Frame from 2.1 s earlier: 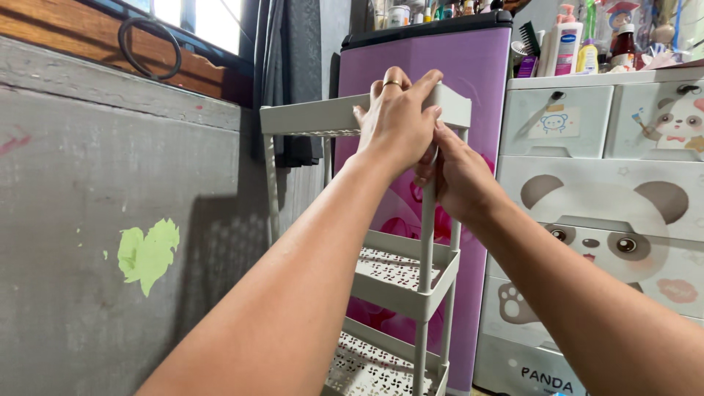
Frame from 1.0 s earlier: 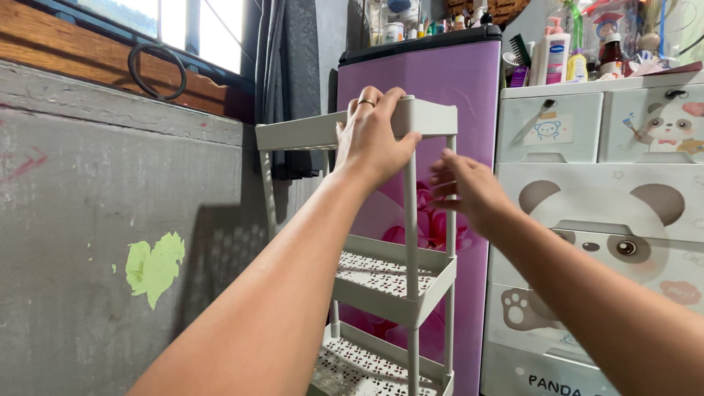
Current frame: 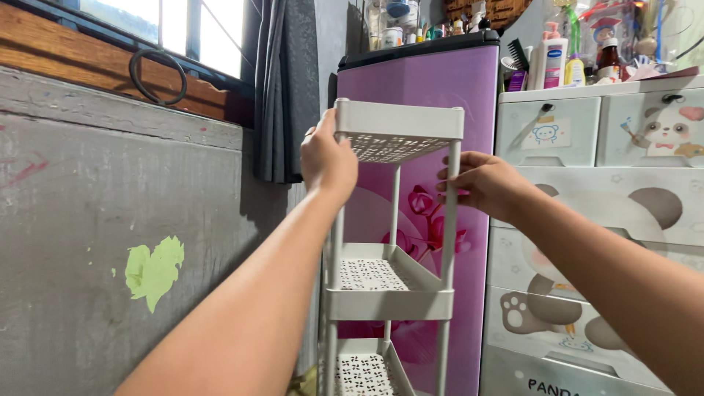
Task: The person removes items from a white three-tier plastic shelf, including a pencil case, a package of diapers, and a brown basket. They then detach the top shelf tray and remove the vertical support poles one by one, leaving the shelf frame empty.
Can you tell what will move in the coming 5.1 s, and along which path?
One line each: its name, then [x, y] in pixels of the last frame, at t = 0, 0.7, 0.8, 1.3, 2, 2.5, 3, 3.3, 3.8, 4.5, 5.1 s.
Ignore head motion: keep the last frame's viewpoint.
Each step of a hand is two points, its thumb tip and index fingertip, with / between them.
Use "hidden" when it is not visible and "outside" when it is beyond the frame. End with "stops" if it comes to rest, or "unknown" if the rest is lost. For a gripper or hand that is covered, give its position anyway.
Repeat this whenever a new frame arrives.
white plastic tiered shelf: [380, 282] [352, 283] [350, 283] [361, 286] [354, 285] [356, 288] [356, 284] [355, 279] [345, 280] [363, 285] [356, 284]
white perforated shelf tray: [391, 130] [355, 127] [352, 127] [354, 128] [352, 126] [359, 127] [358, 128] [364, 129] [354, 135] [364, 135] [366, 139]
left hand: [342, 140]/[333, 109] [295, 149]/[290, 117] [303, 156]/[279, 116] [433, 141]/[421, 99] [404, 149]/[406, 106] [369, 180]/[394, 124] [302, 214]/[309, 182] [300, 206]/[307, 186] [350, 209]/[347, 200] [360, 203]/[354, 230] [285, 194]/[281, 222]
right hand: [454, 175]/[445, 164] [413, 156]/[400, 157] [412, 150]/[398, 151] [418, 142]/[396, 141] [415, 133]/[396, 136] [428, 127]/[405, 147] [406, 215]/[397, 226] [390, 216]/[385, 227] [364, 242]/[358, 215] [423, 246]/[431, 215] [452, 226]/[464, 213]

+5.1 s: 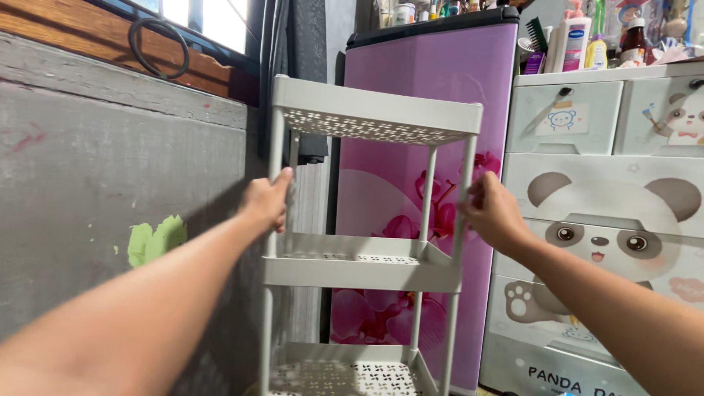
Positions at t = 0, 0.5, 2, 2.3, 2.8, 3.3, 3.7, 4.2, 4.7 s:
white plastic tiered shelf: [361, 264] [338, 264] [364, 271] [366, 272] [358, 272] [356, 271] [355, 272] [358, 272] [348, 266]
white perforated shelf tray: [374, 113] [353, 102] [349, 104] [352, 103] [351, 101] [351, 98] [352, 96] [354, 98] [368, 100]
left hand: [288, 170]/[284, 200] [253, 188]/[233, 164] [400, 124]/[428, 85] [401, 122]/[430, 84] [410, 121]/[428, 81] [408, 114]/[428, 70] [411, 108]/[431, 65] [402, 104]/[428, 59] [343, 102]/[359, 64]
right hand: [461, 206]/[475, 193] [445, 138]/[433, 149] [455, 124]/[434, 133] [455, 124]/[436, 132] [461, 117]/[438, 124] [452, 112]/[431, 124] [457, 106]/[437, 127] [477, 116]/[449, 143] [464, 176]/[456, 176]

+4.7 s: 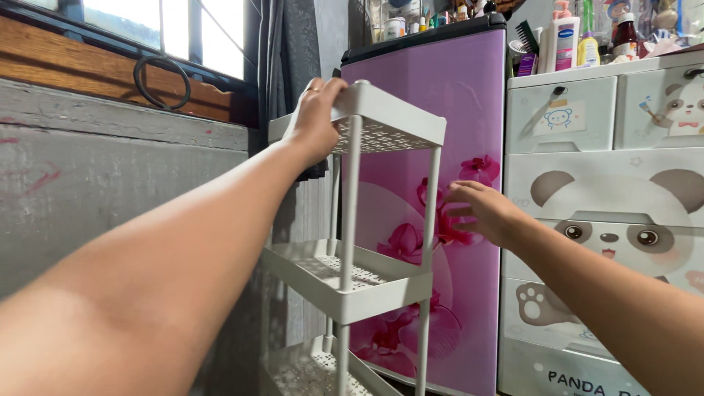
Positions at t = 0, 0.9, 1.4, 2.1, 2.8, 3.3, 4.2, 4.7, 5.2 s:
white perforated shelf tray: [357, 121] [367, 120] [349, 126] [351, 126] [355, 124] [348, 124] [340, 137] [353, 132] [332, 131]
left hand: [335, 124]/[346, 90] [322, 176]/[303, 171] [318, 170]/[305, 120] [385, 137]/[396, 104] [387, 130]/[402, 101] [378, 141]/[398, 99] [285, 148]/[290, 115] [241, 102]/[255, 94] [408, 142]/[413, 106]
right hand: [454, 186]/[449, 186] [419, 190]/[420, 170] [413, 143]/[396, 149] [409, 143]/[390, 147] [413, 139]/[394, 148] [390, 139]/[388, 150] [388, 187]/[388, 185] [446, 165]/[439, 167] [419, 149]/[420, 154]

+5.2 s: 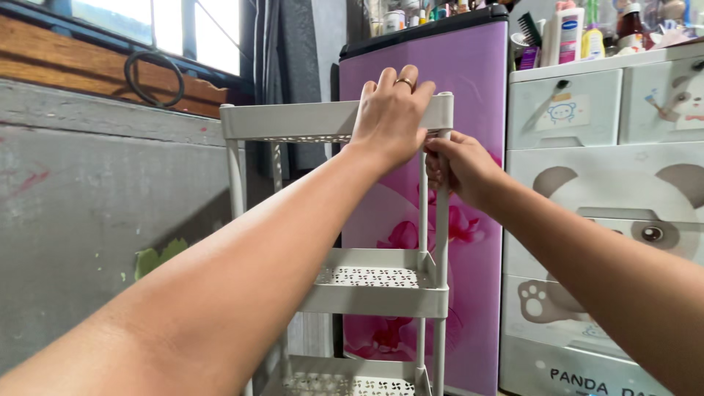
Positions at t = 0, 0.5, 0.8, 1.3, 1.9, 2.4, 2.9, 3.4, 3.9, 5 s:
white plastic tiered shelf: [361, 284] [351, 278] [345, 278] [347, 280] [350, 279] [350, 271] [363, 264] [390, 268] stops
white perforated shelf tray: [339, 121] [335, 115] [326, 115] [330, 115] [332, 117] [346, 113] [358, 117] [391, 117] [385, 118] [383, 115]
left hand: [419, 132]/[426, 94] [410, 128]/[430, 83] [401, 127]/[419, 81] [403, 125]/[416, 84] [392, 125]/[413, 81] [249, 148]/[225, 143] [276, 165]/[287, 171] [366, 158]/[369, 166] [370, 129]/[382, 142] [368, 129]/[379, 141]
right hand: [431, 140]/[432, 145] [427, 132]/[429, 143] [435, 125]/[415, 138] [445, 110]/[431, 141] [428, 132]/[424, 145] [432, 140]/[441, 154] [435, 167]/[445, 147] [384, 149]/[385, 98] [378, 136]/[377, 94] [407, 128]/[394, 101]

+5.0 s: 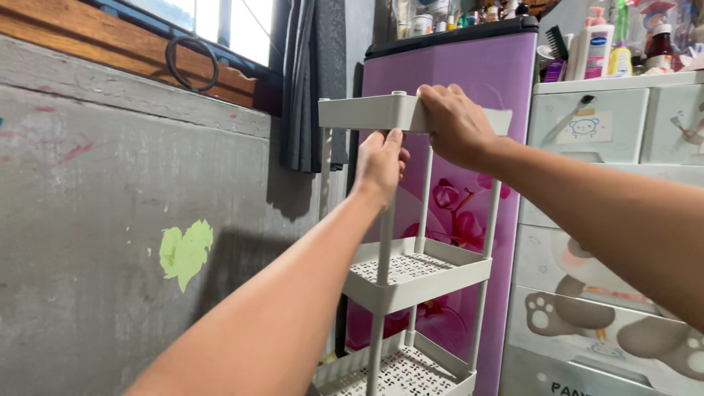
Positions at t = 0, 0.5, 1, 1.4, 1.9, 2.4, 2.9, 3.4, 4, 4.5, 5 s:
white plastic tiered shelf: [405, 273] [393, 273] [377, 273] [378, 274] [362, 267] [363, 267] [369, 271] [363, 271] [350, 268] stops
white perforated shelf tray: [412, 116] [400, 115] [388, 108] [392, 110] [494, 126] [504, 135] [469, 133] [447, 133] [482, 127] [448, 130] [450, 127]
left hand: [396, 128]/[406, 142] [420, 146]/[423, 156] [315, 121]/[321, 111] [313, 127]/[322, 121] [312, 131]/[318, 128] [372, 138]/[369, 132] [422, 139]/[432, 150] [390, 131]/[398, 143] [360, 125]/[370, 143] [364, 126]/[373, 142] [368, 123]/[374, 140]
right hand: [436, 131]/[426, 102] [439, 135]/[440, 104] [444, 132]/[450, 95] [449, 131]/[451, 98] [479, 137]/[467, 110] [481, 142]/[465, 116] [467, 140]/[459, 120] [435, 138]/[428, 114] [415, 132]/[401, 101] stops

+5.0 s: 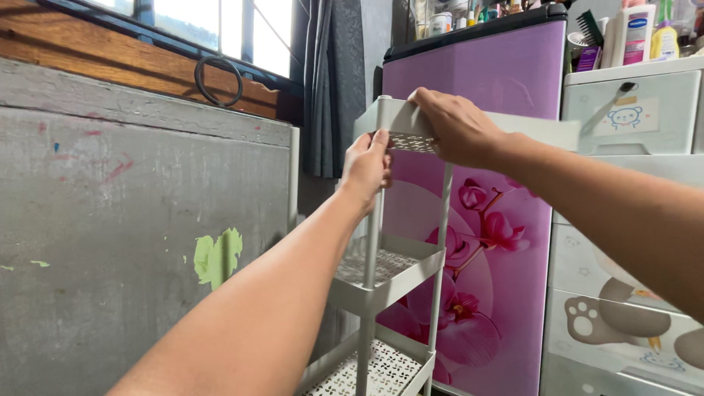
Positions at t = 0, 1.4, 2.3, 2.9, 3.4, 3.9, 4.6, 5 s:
white plastic tiered shelf: [368, 274] [371, 273] [372, 267] [357, 266] [344, 269] stops
white perforated shelf tray: [464, 130] [478, 124] [532, 290] [507, 357] [480, 375] outside outside outside
left hand: [383, 130]/[390, 146] [377, 130]/[386, 141] [384, 281]/[371, 253] [375, 302]/[367, 284] [375, 288]/[366, 260] outside/[439, 363] outside outside
right hand: [431, 132]/[419, 104] [442, 126]/[429, 96] [539, 237]/[563, 231] [497, 305]/[494, 285] outside/[513, 386] outside outside outside

